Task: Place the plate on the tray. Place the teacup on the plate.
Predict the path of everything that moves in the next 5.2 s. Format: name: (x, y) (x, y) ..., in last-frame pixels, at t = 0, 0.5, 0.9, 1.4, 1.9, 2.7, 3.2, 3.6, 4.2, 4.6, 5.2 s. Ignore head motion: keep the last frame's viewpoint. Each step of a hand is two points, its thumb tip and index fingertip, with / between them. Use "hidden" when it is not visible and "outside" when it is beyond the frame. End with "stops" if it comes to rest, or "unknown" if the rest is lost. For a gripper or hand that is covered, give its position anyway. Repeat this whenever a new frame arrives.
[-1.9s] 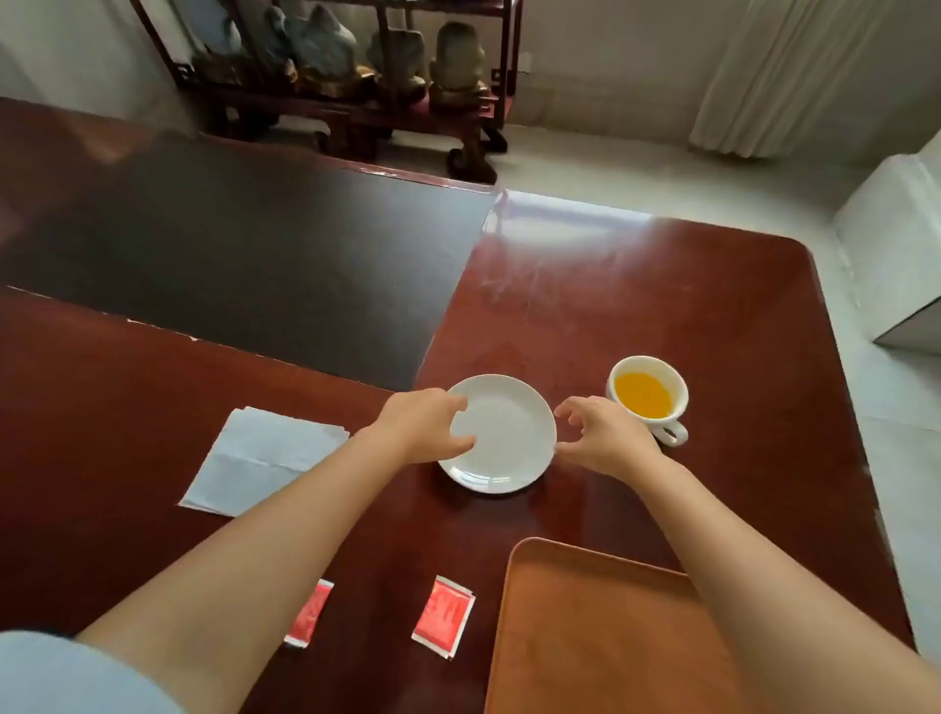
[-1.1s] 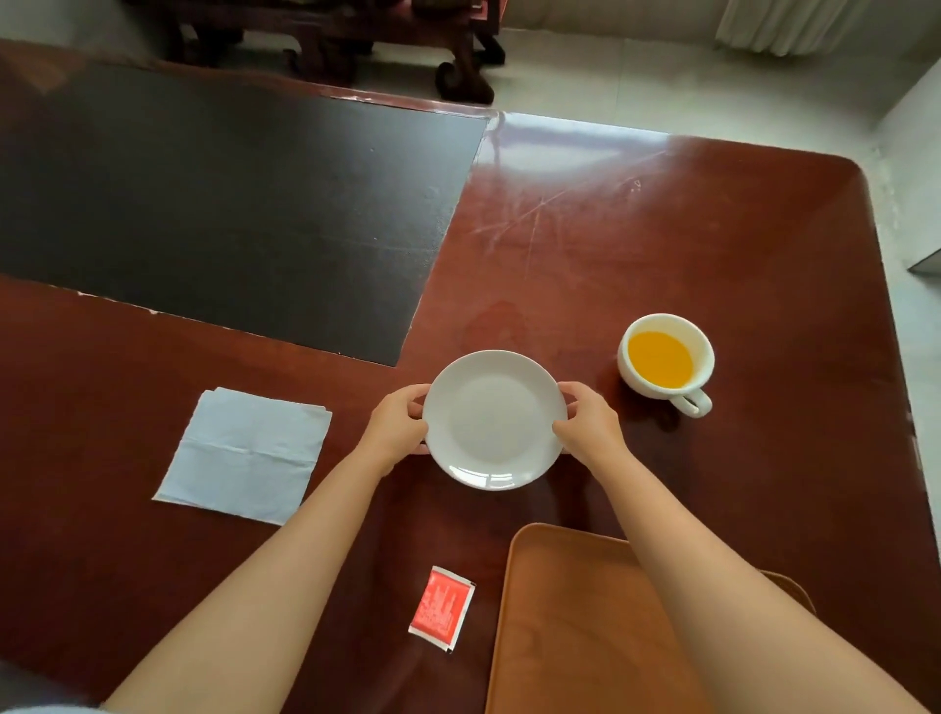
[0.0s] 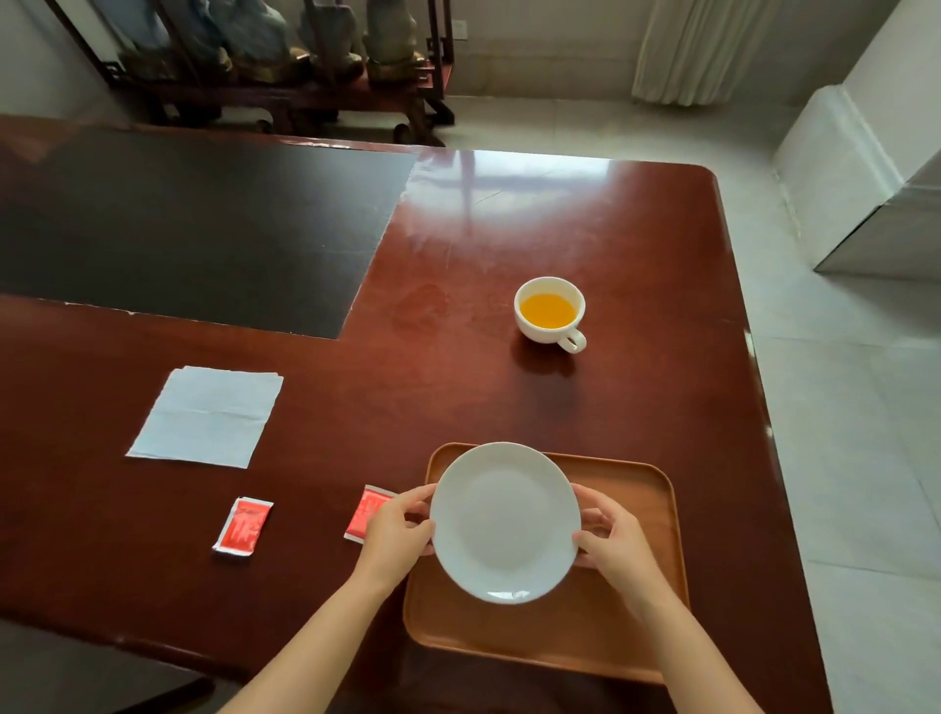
white teacup: (550, 311) (550, 311) (550, 311) (550, 311) (550, 305) (530, 364) (524, 487) (524, 530) (524, 530) (524, 526) (527, 538)
left hand: (443, 519)/(442, 481) (454, 516)/(452, 482) (435, 492)/(439, 473) (514, 351)/(499, 283) (524, 340)/(526, 287) (515, 419)/(505, 356) (511, 537)/(488, 460) (509, 575)/(484, 502) (509, 574)/(483, 505) (493, 567)/(455, 462) (504, 565)/(484, 474)
right hand: (553, 526)/(563, 483) (556, 525)/(563, 487) (592, 495)/(589, 471) (574, 355)/(595, 322) (573, 344)/(582, 300) (561, 407)/(558, 346) (571, 516)/(547, 447) (573, 548)/(544, 478) (566, 540)/(541, 477) (573, 541)/(568, 510) (577, 535)/(569, 513)

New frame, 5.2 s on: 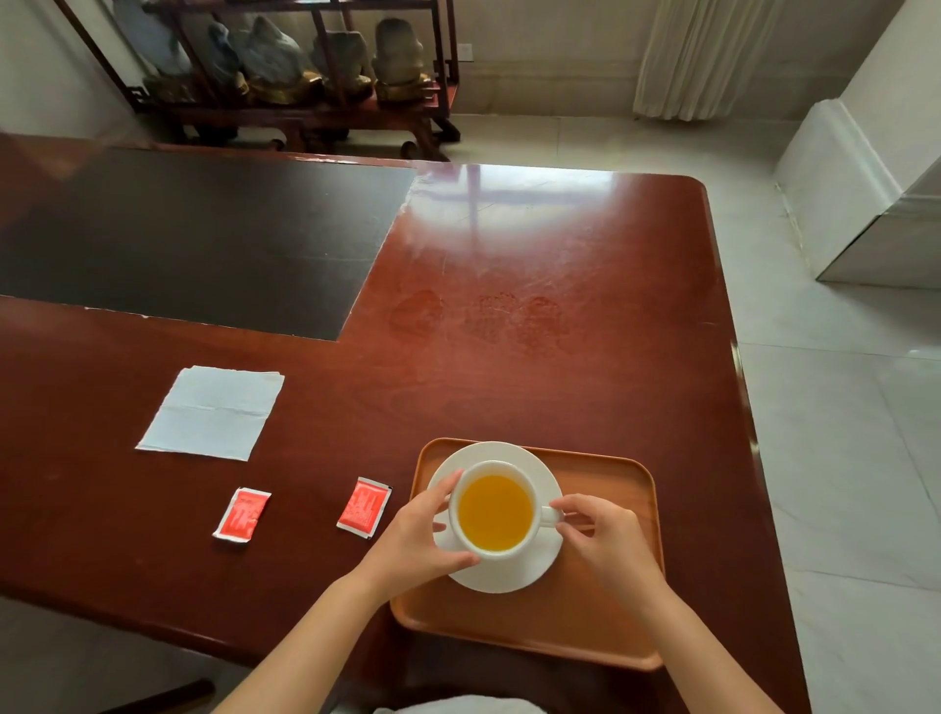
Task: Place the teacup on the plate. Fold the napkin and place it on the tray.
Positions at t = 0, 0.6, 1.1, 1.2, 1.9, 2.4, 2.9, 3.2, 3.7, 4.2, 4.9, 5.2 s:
white teacup: (494, 509) (496, 517) (462, 561) (462, 561) hidden hidden hidden hidden hidden hidden hidden hidden
white paper napkin: (213, 412) (213, 412) (213, 412) (213, 412) (213, 412) (213, 412) (218, 408) (223, 409) (198, 393) (254, 416) (241, 413) (243, 412)
left hand: (486, 550)/(469, 464) (478, 549)/(463, 463) (381, 491)/(374, 473) (353, 490)/(342, 473) (151, 448)/(147, 429) (152, 425)/(155, 409) (172, 429)/(155, 416) (172, 431)/(168, 424) (143, 397)/(182, 398) (241, 402)/(257, 380) (191, 465)/(210, 444) (198, 473)/(213, 444)
right hand: (558, 523)/(550, 503) (556, 523)/(549, 504) (435, 485)/(437, 483) (410, 487)/(411, 485) (204, 450)/(196, 420) (197, 406)/(211, 374) (219, 412)/(251, 392) (225, 419)/(253, 392) (248, 387)/(270, 356) (250, 408)/(268, 381) (245, 407)/(265, 377) (220, 456)/(232, 410)

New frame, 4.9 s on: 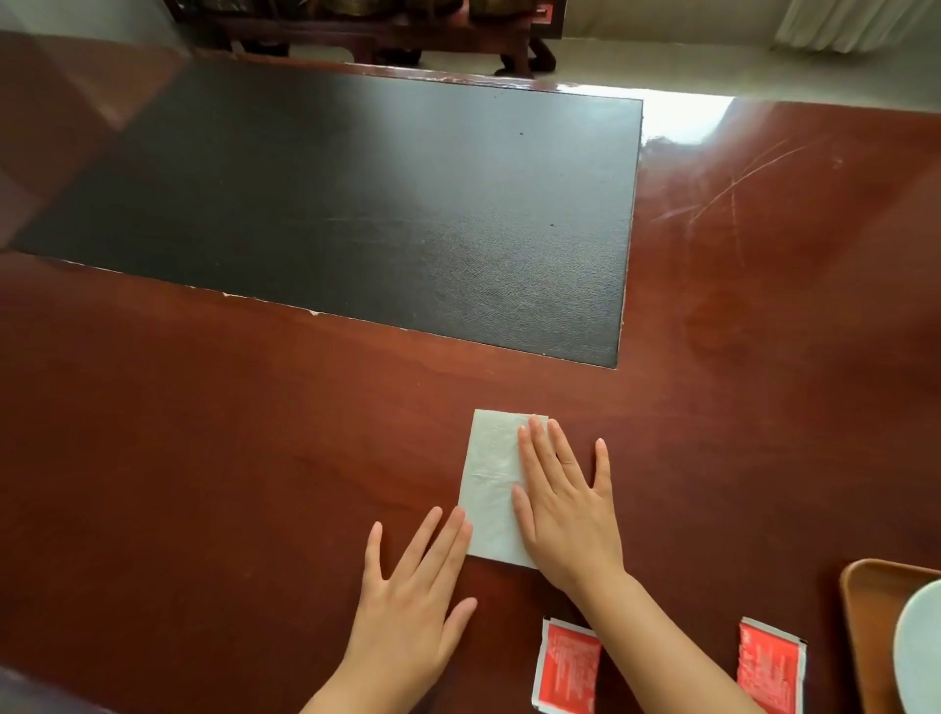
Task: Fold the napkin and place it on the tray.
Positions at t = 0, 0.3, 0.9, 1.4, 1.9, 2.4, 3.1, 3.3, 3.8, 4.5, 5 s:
white paper napkin: (507, 486) (508, 484) (511, 481) (517, 453) (519, 453) (513, 453) (508, 453) (507, 452) (508, 453) (659, 493) outside
left hand: (471, 584)/(460, 529) (468, 588)/(468, 531) (472, 497)/(479, 487) (479, 459)/(481, 436) (498, 468)/(512, 414) (504, 469)/(502, 421) (481, 462)/(465, 406) (477, 446)/(455, 417) (475, 441)/(485, 445) (613, 472)/(627, 473) outside
right hand: (518, 480)/(527, 427) (499, 562)/(495, 482) (500, 549)/(511, 474) (528, 506)/(532, 440) (518, 509)/(526, 452) (517, 510)/(521, 457) (515, 514)/(533, 451) (516, 513)/(533, 451) (518, 513)/(531, 451) (715, 499)/(713, 484) outside

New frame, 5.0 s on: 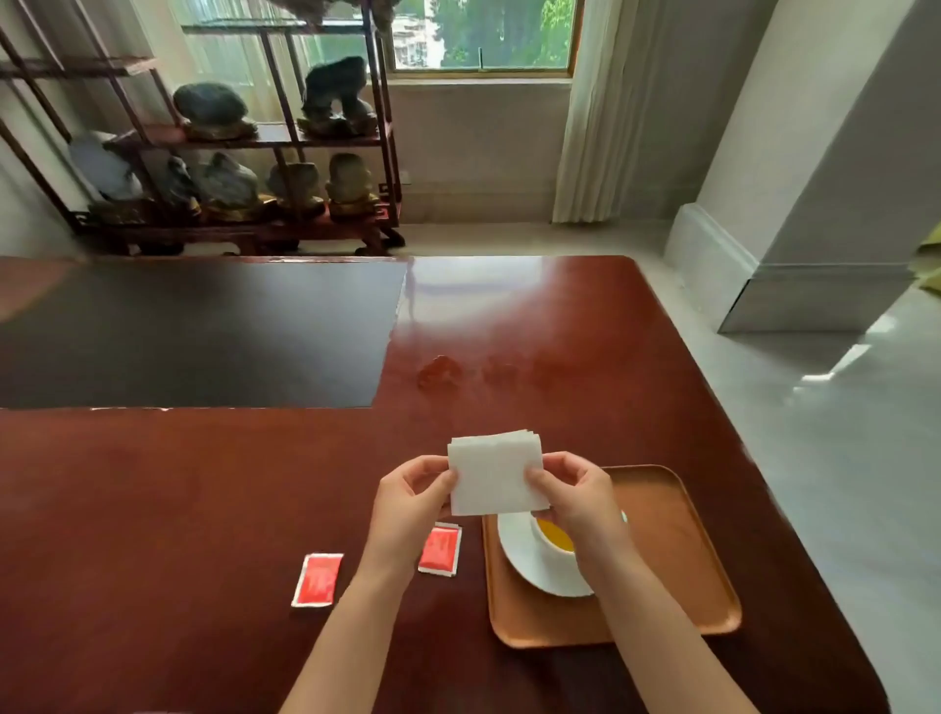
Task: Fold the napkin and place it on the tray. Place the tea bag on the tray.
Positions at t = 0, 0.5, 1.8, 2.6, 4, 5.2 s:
white paper napkin: (496, 473) (608, 504) (657, 511) stops
red tea bag packet: (318, 580) (318, 580) (318, 580) (318, 580) (329, 578) (353, 564)
red tea bag packet: (440, 549) (440, 549) (440, 549) (440, 549) (438, 539) (363, 549)
left hand: (455, 473)/(464, 468) (563, 495)/(575, 491) (679, 561)/(663, 510) (666, 541)/(663, 523) (312, 606)/(331, 541) (341, 554)/(346, 546)
right hand: (525, 467)/(523, 465) (642, 506)/(639, 501) (680, 513)/(673, 482) (672, 509)/(669, 500) (425, 588)/(418, 543) (362, 543)/(362, 534)

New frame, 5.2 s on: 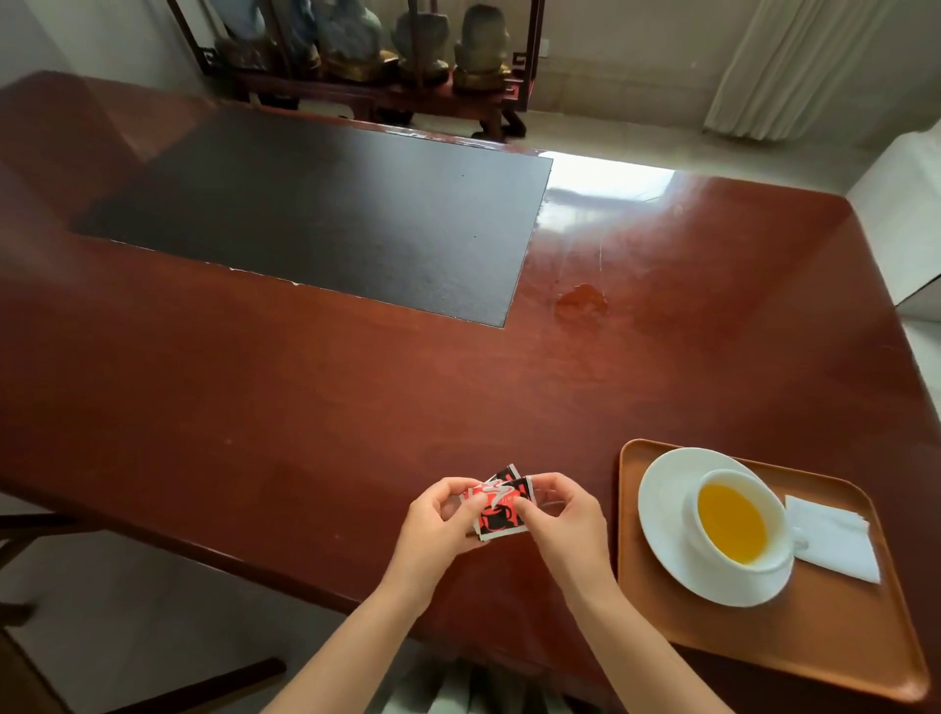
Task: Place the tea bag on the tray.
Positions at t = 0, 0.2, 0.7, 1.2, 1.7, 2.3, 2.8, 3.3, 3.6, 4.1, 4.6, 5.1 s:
white plate: (716, 527) (716, 527) (716, 527) (716, 527) (716, 527) (716, 527) (716, 527) (716, 527) (716, 527) (716, 527) (709, 534) (709, 545)
red tea bag packet: (493, 508) (495, 505) (535, 510) (648, 554) (879, 638) (863, 633) (871, 635) (863, 635) (889, 641) (878, 645) stops
red tea bag packet: (509, 499) (512, 494) (543, 501) (649, 546) (867, 630) (884, 640) (877, 640) (857, 636) (867, 641) stops
left hand: (483, 496)/(488, 488) (492, 503)/(493, 492) (524, 498)/(529, 492) (625, 547)/(631, 547) (835, 616)/(851, 612) (836, 617)/(831, 618) (842, 676)/(852, 619) (837, 684)/(847, 621) (843, 687)/(861, 633) (639, 535)/(623, 527) (643, 556)/(646, 553) (658, 585)/(659, 591)
right hand: (509, 492)/(514, 486) (516, 482)/(528, 464) (546, 474)/(547, 477) (657, 550)/(662, 542) (876, 631)/(881, 623) (880, 622)/(886, 581) (878, 625)/(889, 595) (862, 654)/(868, 626) (866, 646)/(872, 621) (799, 534)/(787, 518) (787, 547)/(778, 532) (780, 566)/(767, 524)

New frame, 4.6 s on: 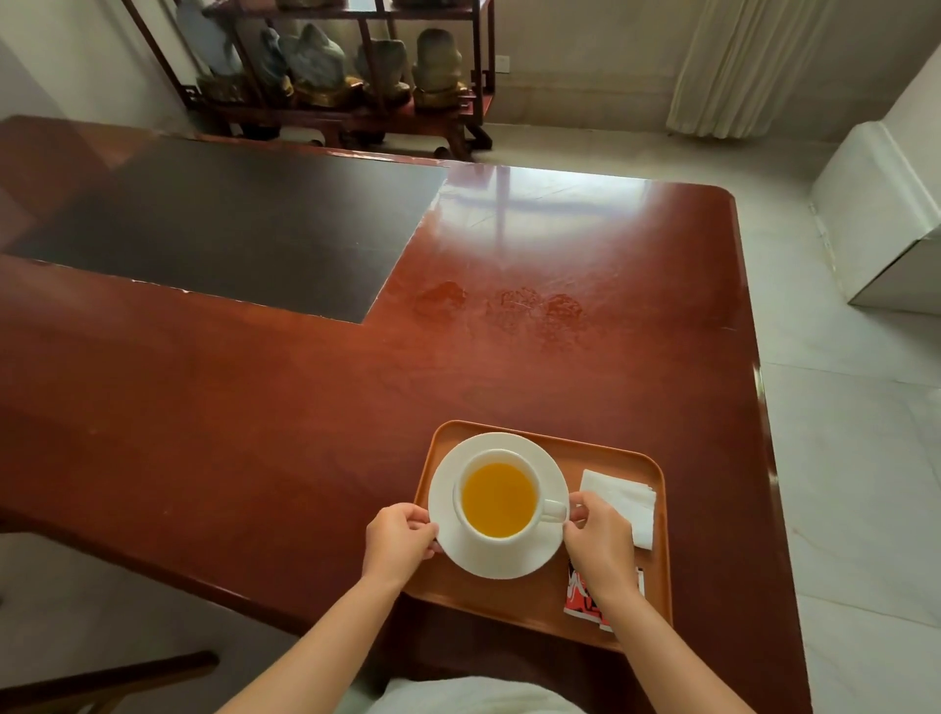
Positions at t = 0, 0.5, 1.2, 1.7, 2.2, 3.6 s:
red tea bag packet: (579, 596) (579, 596) (579, 596) (594, 585) (595, 587) (588, 575)
left hand: (432, 526)/(434, 522) (439, 551)/(439, 557) (435, 563)/(443, 585) (595, 646)/(605, 579) stops
right hand: (563, 515)/(559, 501) (543, 530)/(539, 492) (622, 533)/(616, 499) (612, 554)/(599, 511) (616, 561)/(607, 517) (630, 619)/(626, 575)

